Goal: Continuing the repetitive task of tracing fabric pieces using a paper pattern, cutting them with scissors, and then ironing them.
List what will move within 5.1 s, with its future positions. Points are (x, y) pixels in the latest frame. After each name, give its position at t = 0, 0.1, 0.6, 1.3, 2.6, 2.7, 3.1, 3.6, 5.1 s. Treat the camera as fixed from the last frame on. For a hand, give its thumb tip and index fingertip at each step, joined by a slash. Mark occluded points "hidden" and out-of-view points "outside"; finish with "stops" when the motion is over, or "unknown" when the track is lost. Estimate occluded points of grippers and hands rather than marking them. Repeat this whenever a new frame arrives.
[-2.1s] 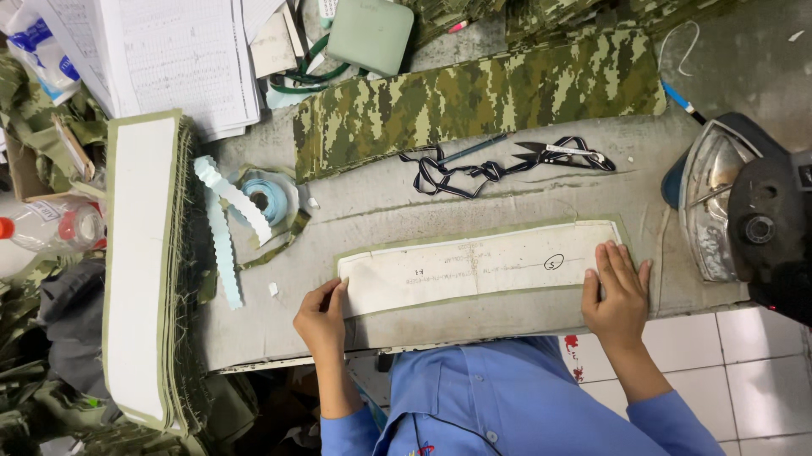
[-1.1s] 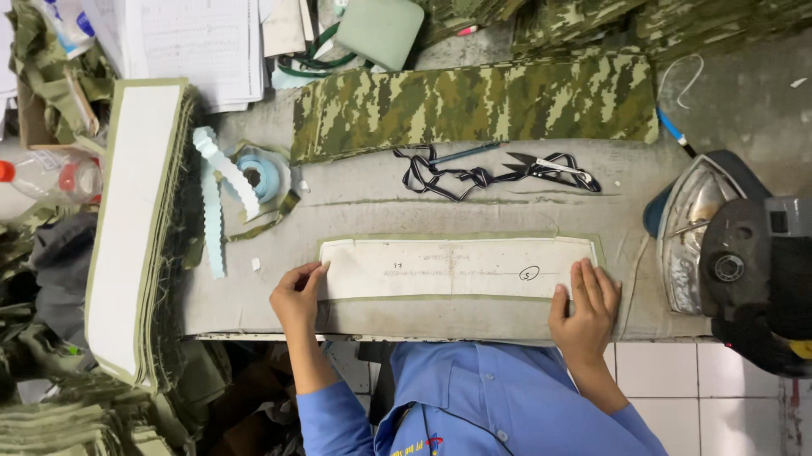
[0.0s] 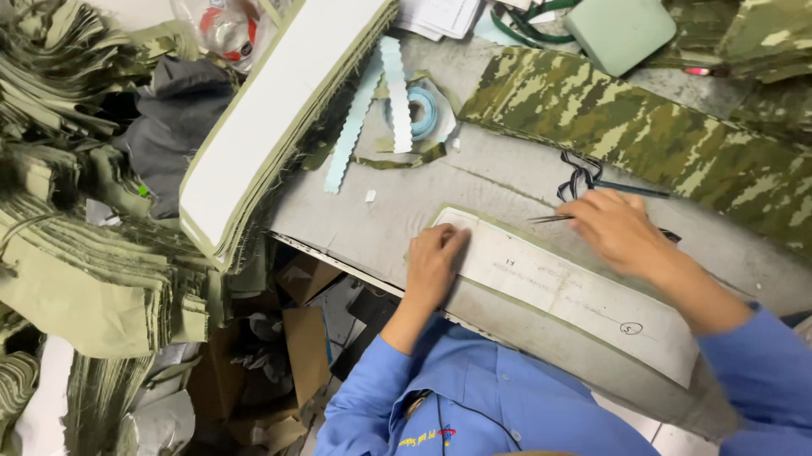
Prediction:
white paper pattern: (562, 290) (554, 286) (535, 271) (553, 282) (563, 284) (562, 286) (567, 285) (558, 286) (482, 270)
thread snip scissors: (561, 217) (515, 211) (497, 192) (495, 193) (673, 282) (671, 283) (734, 247) stops
steam iron: outside outside outside outside outside outside outside outside (561, 281)
camouflage fabric piece with white backing: (562, 293) (558, 290) (552, 287) (557, 287) (531, 290) (530, 291) (537, 287) (536, 281) (493, 281)
black and white striped cord: (581, 177) (605, 194) (572, 188) (573, 187) (596, 218) (595, 219) (604, 202) stops
left hand: (453, 252)/(464, 240) (459, 254)/(469, 243) (456, 248)/(467, 238) (456, 252)/(469, 239) (629, 302)/(642, 296) (632, 302)/(643, 296) (629, 311)/(643, 306) (630, 310)/(653, 302) (478, 236)/(480, 229)
right hand: (573, 232)/(573, 219) (514, 226)/(531, 208) (479, 217)/(494, 192) (477, 219)/(494, 194) (659, 308)/(680, 283) (660, 308)/(679, 284) (775, 309)/(804, 265) outside (561, 282)/(576, 250)

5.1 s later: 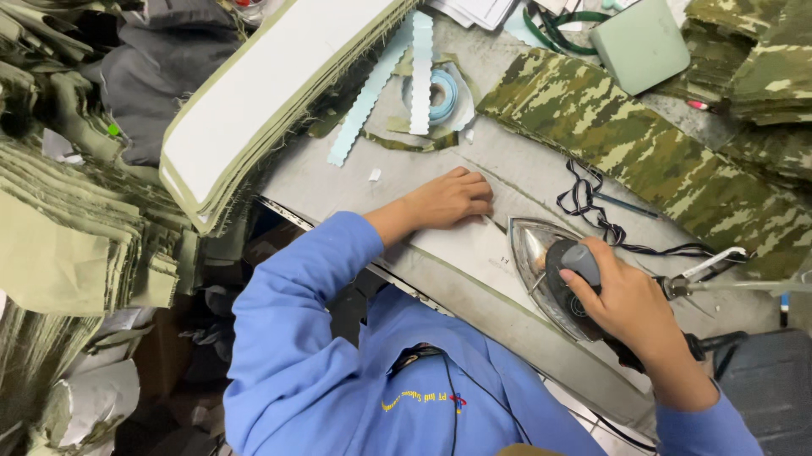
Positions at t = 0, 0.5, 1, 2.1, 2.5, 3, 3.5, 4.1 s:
white paper pattern: (495, 262) (491, 259) (488, 268) (591, 309) (601, 235) (661, 251) stops
steam iron: (574, 281) (568, 280) (527, 241) (775, 407) stops
camouflage fabric piece with white backing: (492, 276) (492, 276) (489, 279) (572, 271) (528, 284) (594, 305) (695, 251) (644, 168)
camouflage fabric piece with white backing: (273, 86) (273, 86) (273, 86) (273, 86) (273, 86) (273, 86) (273, 86) (293, 76)
left hand: (489, 229)/(490, 222) (493, 228)/(487, 225) (476, 227)/(466, 209) (520, 258)/(521, 257) (449, 229)/(429, 217) (674, 326)/(685, 267) (630, 174)/(633, 168) (419, 37)/(387, 15)
right hand: (569, 282)/(584, 254) (567, 283)/(582, 253) (517, 248)/(532, 222) (629, 315)/(640, 291) (668, 244)/(681, 232) (615, 357)/(645, 297) outside (614, 305)/(623, 296)

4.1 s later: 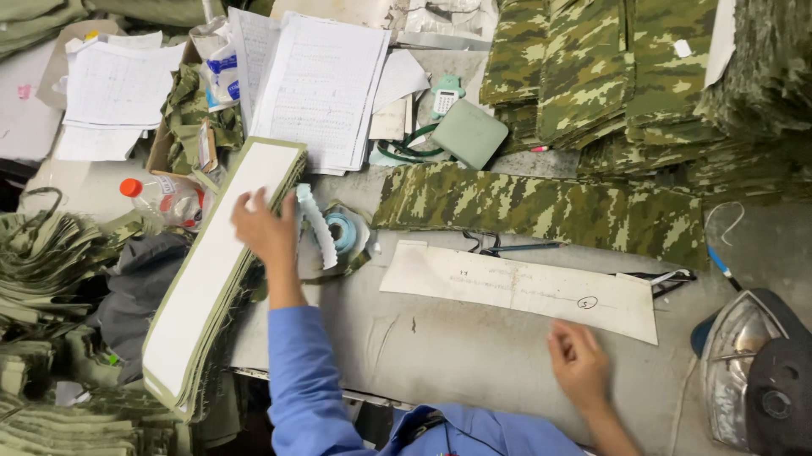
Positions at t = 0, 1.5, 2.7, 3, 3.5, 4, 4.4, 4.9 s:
white paper pattern: (516, 286) (514, 296) (511, 362) (498, 366) (452, 374) (418, 370) (408, 363) (417, 379)
thread snip scissors: (660, 279) (660, 279) (660, 279) (648, 285) (586, 271) (417, 288) stops
camouflage fabric piece with white backing: (222, 269) (507, 358) (492, 359) (498, 359) (493, 364) (483, 364) (478, 365) (478, 369)
black and white striped cord: (485, 243) (485, 243) (485, 243) (485, 243) (501, 277) (464, 264) (460, 257) (478, 259)
left hand: (298, 206)/(271, 202) (406, 286)/(392, 273) (370, 338)/(366, 331) (370, 339)/(372, 334) stops
right hand: (556, 340)/(558, 329) (619, 331)/(656, 313) (634, 397)/(634, 386) (664, 325)/(646, 292) (589, 284)/(588, 277) (411, 309)/(424, 284) (408, 312)/(418, 286) (414, 312)/(425, 284)

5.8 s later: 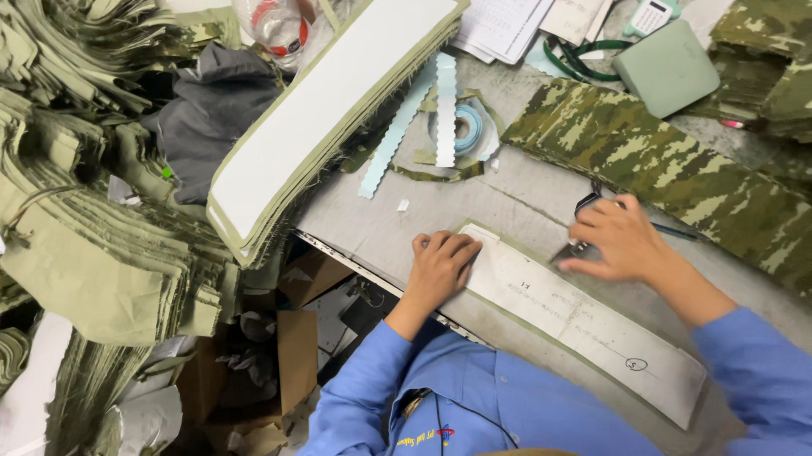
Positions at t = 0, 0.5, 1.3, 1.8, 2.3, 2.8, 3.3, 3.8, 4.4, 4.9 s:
white paper pattern: (571, 318) (563, 323) (543, 312) (540, 309) (542, 294) (544, 304) (517, 290) (509, 297) (548, 303) (584, 325)
thread snip scissors: (575, 247) (696, 324) (687, 325) (756, 317) stops
steam iron: outside outside outside outside (727, 435) (664, 357) (602, 301) (556, 254) (652, 382) outside
camouflage fabric piece with white backing: (571, 320) (580, 327) (561, 316) (556, 316) (553, 303) (551, 320) (517, 299) (511, 298) (553, 314) (597, 336)
black and white striped cord: (590, 199) (622, 254) (624, 250) (647, 244) stops
left hand: (470, 266)/(480, 252) (591, 310)/(600, 298) (656, 342)/(656, 345) (647, 352)/(651, 348) (637, 346)/(642, 341) (533, 287)/(553, 283) (502, 255)/(511, 242) (478, 257)/(474, 248) (506, 279)/(493, 259) (484, 273)/(480, 274)
right hand: (563, 276)/(583, 251) (677, 348)/(702, 323) (679, 347)/(690, 316) outside (744, 437)/(764, 412) (660, 359)/(668, 322) (601, 319)/(606, 281) (544, 282)/(551, 248) (646, 377)/(652, 344) outside

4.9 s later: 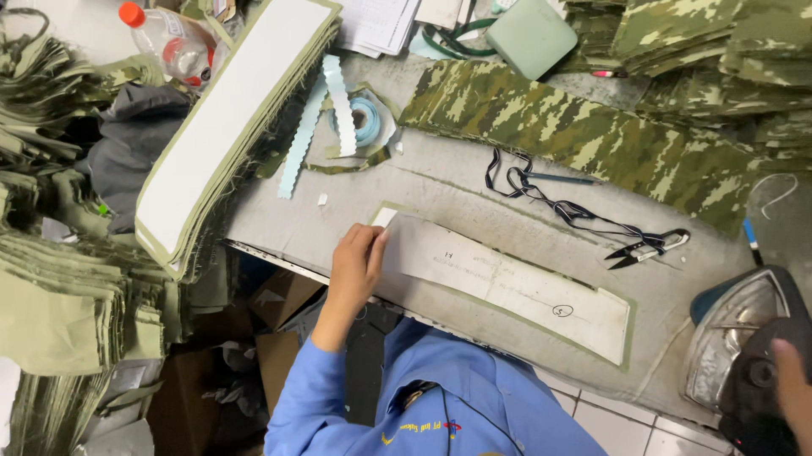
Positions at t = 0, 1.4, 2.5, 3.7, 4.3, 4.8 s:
white paper pattern: (497, 279) (548, 211) (548, 211) (549, 215) (488, 282) (491, 284)
camouflage fabric piece with white backing: (497, 282) (622, 298) (574, 139) stops
camouflage fabric piece with white backing: (232, 124) (232, 124) (230, 121) (498, 288) (484, 282) (487, 287)
left hand: (386, 242)/(388, 245) (471, 241)/(485, 233) (227, 126)/(195, 133) (429, 170)/(425, 160) (366, 249)/(359, 237) (364, 244)/(362, 236)

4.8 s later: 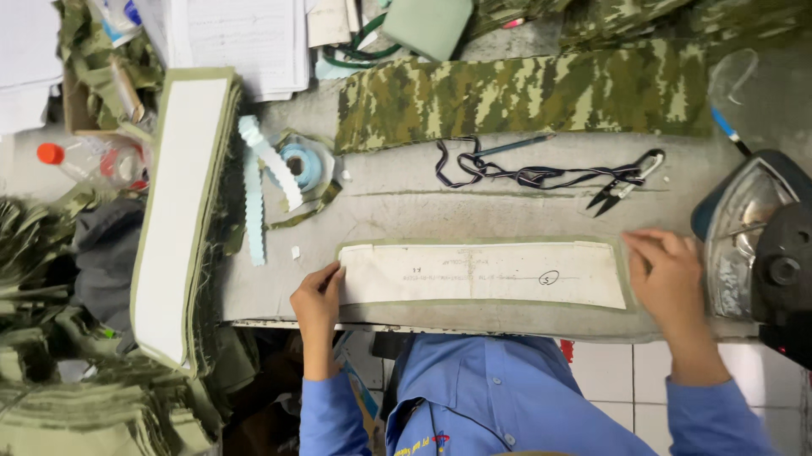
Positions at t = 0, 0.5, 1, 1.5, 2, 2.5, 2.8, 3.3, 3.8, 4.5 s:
white paper pattern: (476, 272) (464, 277) (442, 278) (424, 281) (438, 281) (448, 271) (457, 269) (458, 267) (461, 266) (445, 279)
thread snip scissors: (625, 181) (580, 188) (323, 235) (313, 233) (392, 230) (560, 217) (565, 213) (579, 200) (597, 185) (597, 185)
steam iron: (768, 253) (768, 253) (768, 253) (768, 253) (768, 253) (768, 253) (768, 253) (768, 253) (753, 259) (524, 266)
camouflage fabric piece with white backing: (476, 275) (470, 277) (453, 278) (439, 282) (450, 280) (452, 273) (459, 272) (460, 271) (463, 268) (448, 283)
black and white striped cord: (527, 174) (521, 173) (449, 173) (429, 169) (426, 176) (499, 182) (498, 181) (499, 180) (521, 183) (521, 183)
left hand: (341, 280)/(338, 272) (343, 279)/(344, 273) (338, 277)/(341, 272) (335, 279)/(339, 271) (341, 280)/(340, 273) (520, 251)/(519, 242) (546, 250)/(549, 247) (550, 258)/(553, 250) (553, 260)/(554, 252) (437, 265)/(444, 258)
right hand: (634, 261)/(622, 243) (631, 190)/(618, 177) (380, 237)/(394, 211) (366, 248)/(372, 220) (427, 245)/(432, 215) (563, 242)/(573, 210) (563, 245)/(571, 216) (582, 235)/(577, 194) (756, 255)/(791, 226) (512, 281)/(512, 242)

